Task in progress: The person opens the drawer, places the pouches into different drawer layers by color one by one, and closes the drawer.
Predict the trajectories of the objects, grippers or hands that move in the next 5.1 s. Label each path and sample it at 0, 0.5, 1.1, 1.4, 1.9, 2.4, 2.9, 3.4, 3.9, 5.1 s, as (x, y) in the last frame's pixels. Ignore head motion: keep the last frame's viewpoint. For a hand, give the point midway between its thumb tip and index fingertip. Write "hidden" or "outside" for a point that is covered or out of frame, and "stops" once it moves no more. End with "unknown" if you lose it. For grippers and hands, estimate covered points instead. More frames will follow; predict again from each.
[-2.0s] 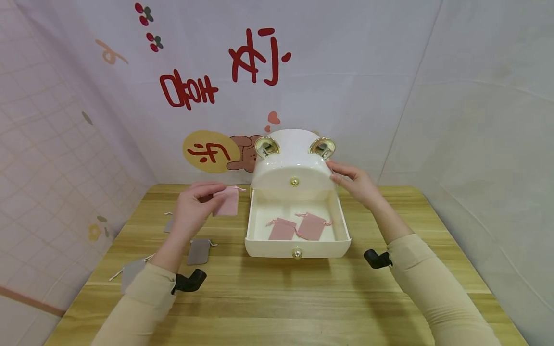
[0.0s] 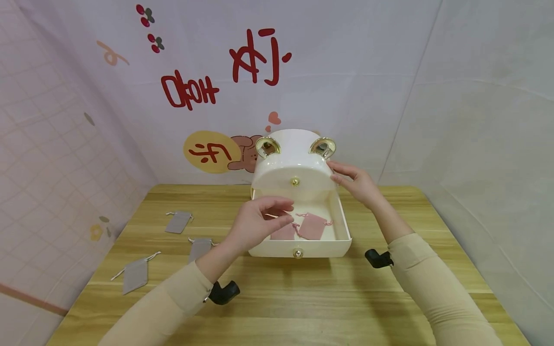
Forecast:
white rectangular drawer with gold knob: (299, 238) (299, 238) (299, 238) (299, 238) (299, 238) (299, 237) (296, 230) (296, 214) (296, 203) (295, 199)
left hand: (294, 213) (301, 244) (297, 270) (296, 272) (299, 266) (301, 262) (298, 251) (299, 232) (299, 217) (298, 216)

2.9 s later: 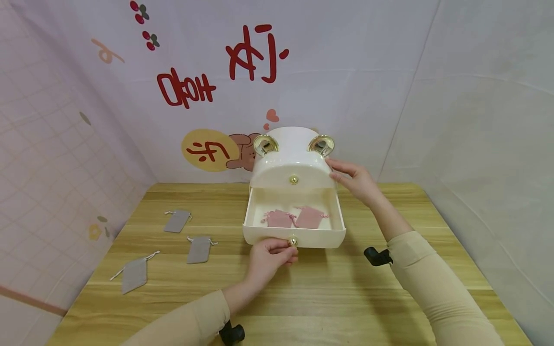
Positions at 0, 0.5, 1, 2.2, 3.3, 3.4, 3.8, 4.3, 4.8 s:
white rectangular drawer with gold knob: (294, 229) (295, 213) (294, 202) stops
left hand: (297, 250) (297, 230) (297, 216) (297, 215) (292, 221) stops

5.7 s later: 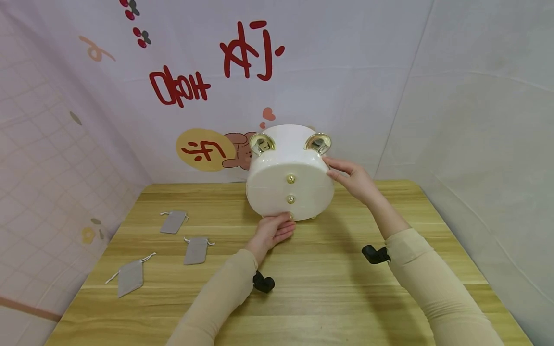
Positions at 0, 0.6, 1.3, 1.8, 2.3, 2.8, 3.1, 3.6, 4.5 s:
white curved drawer with gold knob: (292, 212) (291, 213) (291, 213) (291, 219) (292, 227) (292, 235) (294, 238) stops
left hand: (292, 216) (291, 217) (291, 218) (293, 228) (293, 242) (293, 255) (293, 261) (294, 265) (282, 266)

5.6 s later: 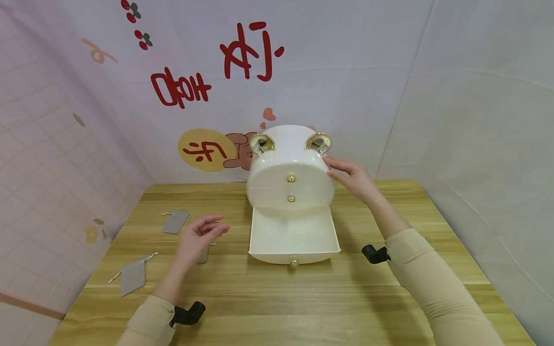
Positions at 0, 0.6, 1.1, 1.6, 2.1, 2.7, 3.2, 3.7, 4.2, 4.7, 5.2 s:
gray drawstring pouch: (203, 256) (203, 256) (203, 256) (197, 252) (204, 250) (231, 234) (262, 233) (281, 237) (291, 242) stops
left hand: (224, 224) (204, 225) (203, 232) (203, 240) (209, 236) (237, 218) (270, 218) (292, 221) (298, 220) (271, 213) (234, 210)

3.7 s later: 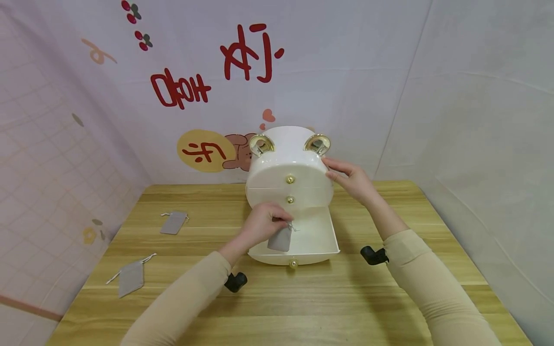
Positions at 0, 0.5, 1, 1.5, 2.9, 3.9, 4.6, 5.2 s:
gray drawstring pouch: (280, 238) (290, 245) stops
left hand: (291, 223) (297, 221) (270, 214) (233, 211) (157, 239) (149, 260) (136, 266) (133, 264)

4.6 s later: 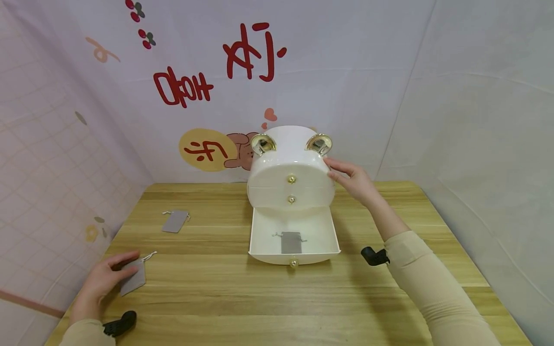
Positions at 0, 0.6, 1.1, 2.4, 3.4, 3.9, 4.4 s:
gray drawstring pouch: (133, 277) (134, 277) (148, 265) (234, 237) (296, 236) stops
left hand: (137, 263) (134, 262) (145, 249) (238, 221) (296, 220) (304, 216) (294, 214)

